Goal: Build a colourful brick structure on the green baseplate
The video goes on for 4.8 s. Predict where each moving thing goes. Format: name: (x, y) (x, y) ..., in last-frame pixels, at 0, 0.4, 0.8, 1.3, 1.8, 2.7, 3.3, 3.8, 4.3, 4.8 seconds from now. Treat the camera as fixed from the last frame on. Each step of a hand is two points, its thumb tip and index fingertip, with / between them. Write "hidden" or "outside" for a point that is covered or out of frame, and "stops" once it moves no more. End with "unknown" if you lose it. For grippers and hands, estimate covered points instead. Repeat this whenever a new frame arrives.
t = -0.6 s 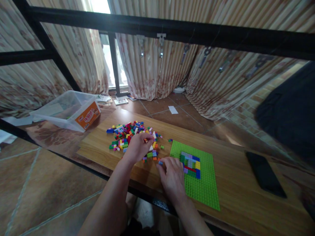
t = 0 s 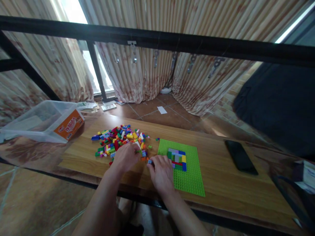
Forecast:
light blue brick: (150, 162) (150, 161) (154, 162) (180, 157) (181, 156) (179, 155) stops
left hand: (138, 153)/(139, 155) (145, 150)/(146, 149) (149, 151)/(151, 149) (156, 154)/(160, 153) (158, 154)/(163, 151) (155, 153)/(160, 151) stops
right hand: (149, 165)/(150, 164) (150, 164)/(151, 164) (155, 164)/(154, 164) (183, 158)/(182, 157) (183, 158)/(181, 157) (181, 157)/(179, 158) stops

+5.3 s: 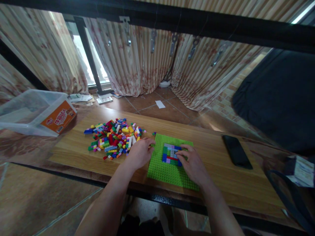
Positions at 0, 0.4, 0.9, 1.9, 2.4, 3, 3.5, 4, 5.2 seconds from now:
small orange brick: hidden hidden hidden (145, 141) (145, 141) (144, 140) (144, 139) (184, 142) (175, 152)
left hand: (151, 148)/(156, 147) (151, 149)/(156, 147) (150, 147)/(155, 145) (130, 146)/(136, 142) (126, 146)/(132, 144) (127, 146)/(133, 144) (125, 146)/(132, 144) (129, 142)/(134, 140) (134, 135)/(136, 135)
right hand: (179, 154)/(175, 155) (178, 155)/(175, 156) (180, 153)/(177, 153) (149, 154)/(146, 153) (140, 151)/(138, 147) (143, 142)/(144, 137) (145, 140)/(144, 138) (182, 144)/(184, 140) (177, 152)/(175, 151)

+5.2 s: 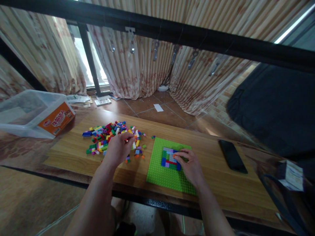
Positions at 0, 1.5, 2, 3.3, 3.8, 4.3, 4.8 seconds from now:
left hand: (134, 138)/(136, 139) (145, 141)/(147, 142) (174, 166)/(177, 159) (177, 171)/(179, 157) (177, 171)/(178, 155) (176, 170)/(177, 156) (179, 170)/(177, 157)
right hand: (176, 156)/(174, 155) (177, 156)/(176, 154) (177, 156)/(175, 154) (180, 156)/(176, 155) (179, 157)/(176, 155) (186, 155)/(180, 152) (188, 157)/(180, 153)

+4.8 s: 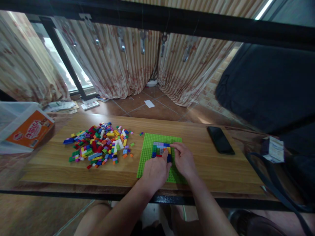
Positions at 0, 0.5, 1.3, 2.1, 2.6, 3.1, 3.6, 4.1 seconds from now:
small lime green brick: hidden hidden hidden hidden (138, 151) (167, 146) (159, 149) (159, 150)
left hand: (169, 163)/(166, 150) (167, 161)/(166, 152) (154, 149)/(158, 146) (138, 144)/(145, 138) (124, 138)/(130, 135) (148, 151)/(152, 148) (152, 155)/(158, 152) (153, 156)/(158, 151)
right hand: (176, 149)/(169, 146) (174, 149)/(167, 147) (161, 156)/(160, 148) unknown

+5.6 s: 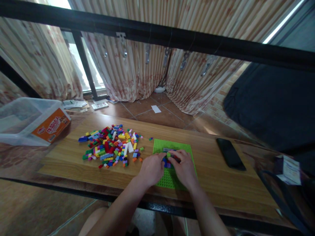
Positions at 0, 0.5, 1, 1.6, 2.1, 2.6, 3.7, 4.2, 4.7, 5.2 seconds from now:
small orange brick: (134, 159) (134, 159) (134, 159) (134, 159) (134, 159) (134, 159) (134, 159) (134, 159) (134, 159) (150, 158)
left hand: (163, 162)/(167, 155) (163, 163)/(168, 155) (164, 164)/(168, 156) (164, 165)/(169, 157) (162, 168)/(169, 158) (165, 165)/(169, 157) (163, 160)/(164, 153) (171, 156)/(175, 154) unknown

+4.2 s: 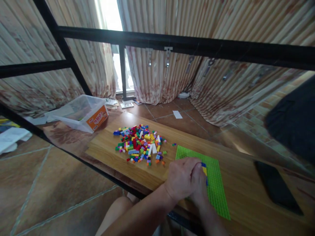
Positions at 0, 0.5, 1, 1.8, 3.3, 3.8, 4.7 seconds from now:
small orange brick: (157, 162) (157, 162) (172, 164) (198, 168) (198, 165) hidden hidden

